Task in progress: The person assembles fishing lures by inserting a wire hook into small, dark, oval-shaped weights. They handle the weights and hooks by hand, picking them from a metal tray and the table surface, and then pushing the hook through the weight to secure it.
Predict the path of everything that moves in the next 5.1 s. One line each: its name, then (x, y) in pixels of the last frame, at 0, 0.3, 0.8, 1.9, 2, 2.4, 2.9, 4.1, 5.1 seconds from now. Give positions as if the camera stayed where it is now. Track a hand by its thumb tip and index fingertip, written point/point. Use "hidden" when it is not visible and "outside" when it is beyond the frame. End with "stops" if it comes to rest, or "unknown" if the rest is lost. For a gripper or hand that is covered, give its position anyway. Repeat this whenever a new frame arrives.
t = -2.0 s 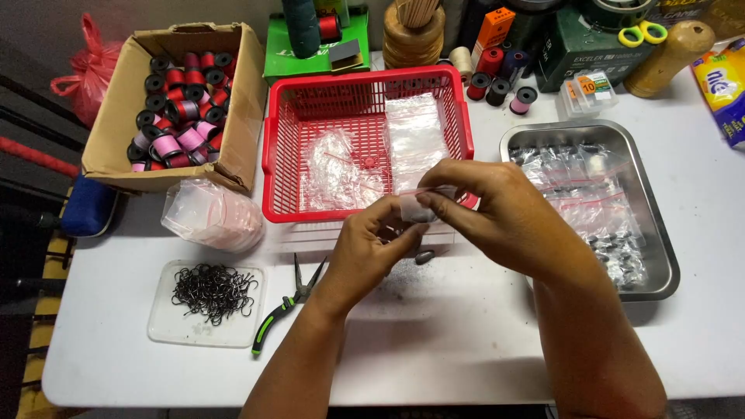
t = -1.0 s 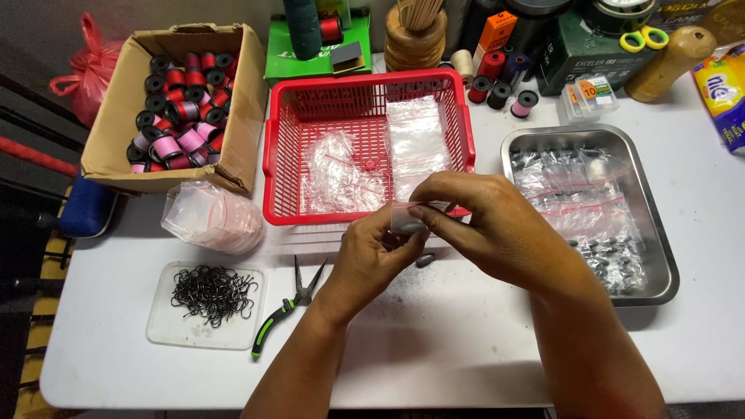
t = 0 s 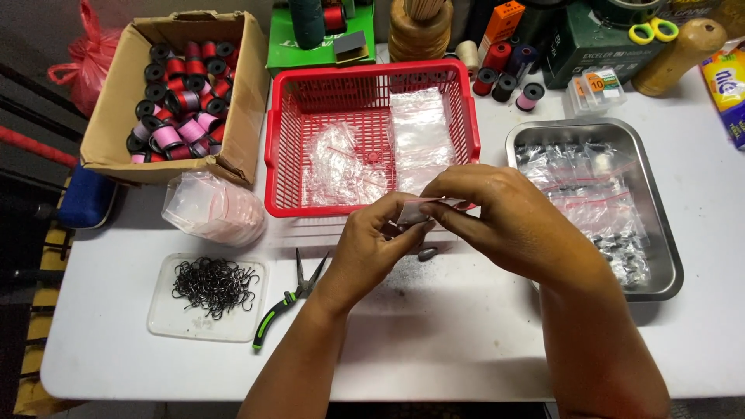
right hand: (421, 213)/(427, 212) (426, 206)/(426, 207) (427, 204)/(431, 207) (430, 206)/(435, 208) (430, 201)/(434, 203) (429, 200)/(431, 201) (429, 203)/(433, 207) (434, 213)/(434, 213) (438, 210)/(433, 210)

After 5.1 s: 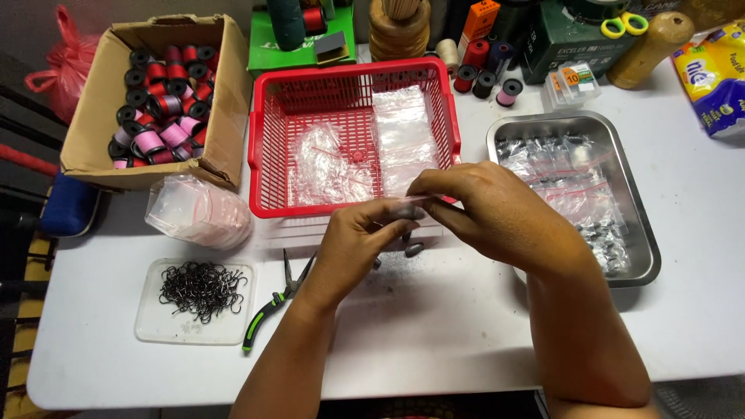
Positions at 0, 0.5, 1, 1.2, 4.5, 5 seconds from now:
small clear zip bag with a weight inside: (409, 208) (457, 182) (561, 177) (567, 170) hidden hidden
left hand: (411, 221)/(423, 202) (373, 209)/(369, 170) (323, 328)/(329, 313) (326, 361)/(324, 344) (327, 362)/(324, 349) unknown
right hand: (423, 207)/(418, 207) (463, 184)/(455, 182) (574, 180)/(559, 183) (582, 167)/(579, 179) (525, 179)/(518, 159) (518, 178)/(515, 161)

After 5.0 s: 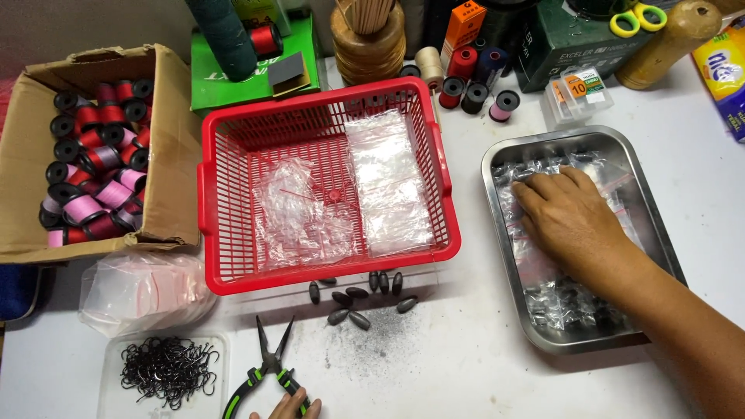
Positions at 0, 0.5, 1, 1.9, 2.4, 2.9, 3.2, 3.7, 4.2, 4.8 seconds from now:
right hand: (521, 208)/(516, 189) (524, 213)/(516, 188) (511, 211)/(502, 179) outside/(723, 282) outside/(666, 315) (607, 386)/(589, 327) (502, 326)/(484, 302) (341, 386)/(347, 369) (356, 384)/(366, 366) (348, 389)/(374, 375)

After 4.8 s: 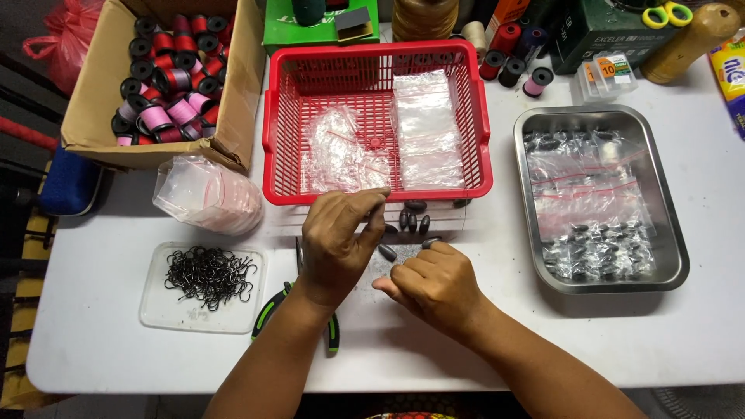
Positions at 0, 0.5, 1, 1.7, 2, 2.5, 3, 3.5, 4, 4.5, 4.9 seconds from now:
dark oval weight: (461, 203) (461, 203) (461, 203) (461, 203) (461, 203) (461, 203) (457, 211) (503, 202) (463, 203) (421, 225) (419, 229)
left hand: (385, 204)/(386, 201) (356, 189)/(363, 182) (357, 188)/(363, 180) (389, 212)/(394, 205) (408, 226)/(415, 218) (426, 235)/(430, 225) (420, 233)/(424, 223) (420, 233)/(425, 225) (424, 233)/(428, 216) (424, 235)/(426, 209) (425, 230)/(428, 219)
right hand: (379, 277)/(399, 277) (406, 267)/(383, 234) (425, 263)/(397, 223) (473, 199)/(465, 173) (477, 202)/(465, 190) (485, 222)/(477, 214) (470, 226)/(469, 220) (507, 217)/(509, 205) (464, 215)/(462, 195) (429, 233)/(424, 210) (420, 243)/(426, 217)

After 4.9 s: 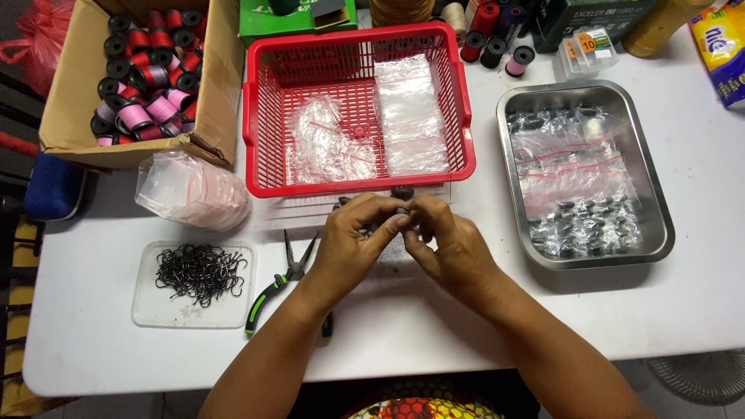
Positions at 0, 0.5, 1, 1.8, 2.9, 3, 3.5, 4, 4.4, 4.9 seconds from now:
dark oval weight: (403, 213) (388, 196) (394, 200) (396, 208) (408, 218) (409, 219) (409, 219) (409, 219) (410, 221) (398, 222)
thin metal wire: hidden hidden hidden (423, 204) (425, 208) (425, 208) (424, 212) (422, 214) (423, 216) (417, 218)
left hand: (408, 213)/(411, 202) (388, 198)/(388, 190) (391, 204)/(399, 185) (405, 215)/(403, 197) (417, 225)/(419, 208) (417, 224)/(419, 207) (415, 221)/(420, 206) (417, 223)/(420, 207) (418, 228)/(415, 210) (408, 227)/(401, 214)
right hand: (406, 227)/(410, 200) (442, 183)/(448, 170) (464, 168)/(458, 161) (442, 202)/(429, 197) (441, 196)/(428, 195) (443, 193)/(431, 199) (434, 198)/(426, 220) (435, 200)/(424, 226) (433, 201)/(427, 226) (430, 201)/(421, 230)

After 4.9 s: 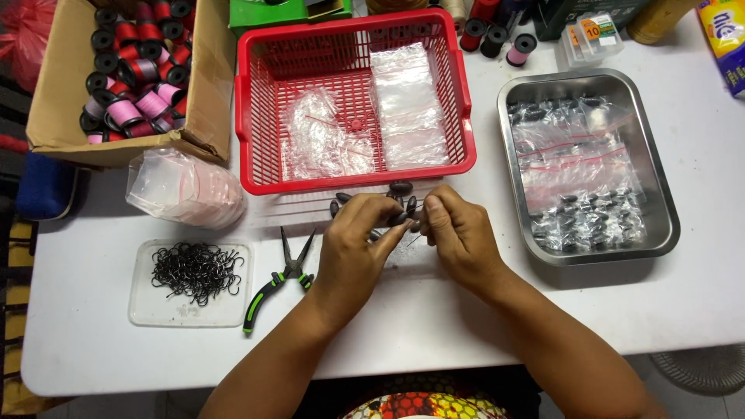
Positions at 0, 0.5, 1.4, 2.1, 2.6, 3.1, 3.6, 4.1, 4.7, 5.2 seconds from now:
dark oval weight: (398, 219) (396, 217) (413, 224) (410, 215) (408, 223) (411, 221) (407, 214) (408, 217) (418, 218) (415, 222)
thin metal wire: (418, 214) (415, 214) (421, 228) (424, 225) (421, 235) (430, 235) (423, 227) (425, 232) (439, 232) (429, 247)
left hand: (408, 223)/(402, 210) (405, 219)/(401, 212) (408, 216)/(423, 227) (418, 223)/(423, 205) (419, 231)/(416, 211) (421, 231)/(418, 212) (416, 224)/(413, 205) (416, 224)/(413, 207) (420, 224)/(424, 214) (421, 227)/(424, 213)
right hand: (431, 197)/(422, 226) (430, 198)/(423, 226) (425, 207)/(426, 234) (429, 197)/(426, 227) (424, 206)/(425, 235) (433, 197)/(429, 231) (435, 196)/(425, 218) (434, 201)/(421, 224) (449, 194)/(440, 220) (432, 208)/(430, 237)

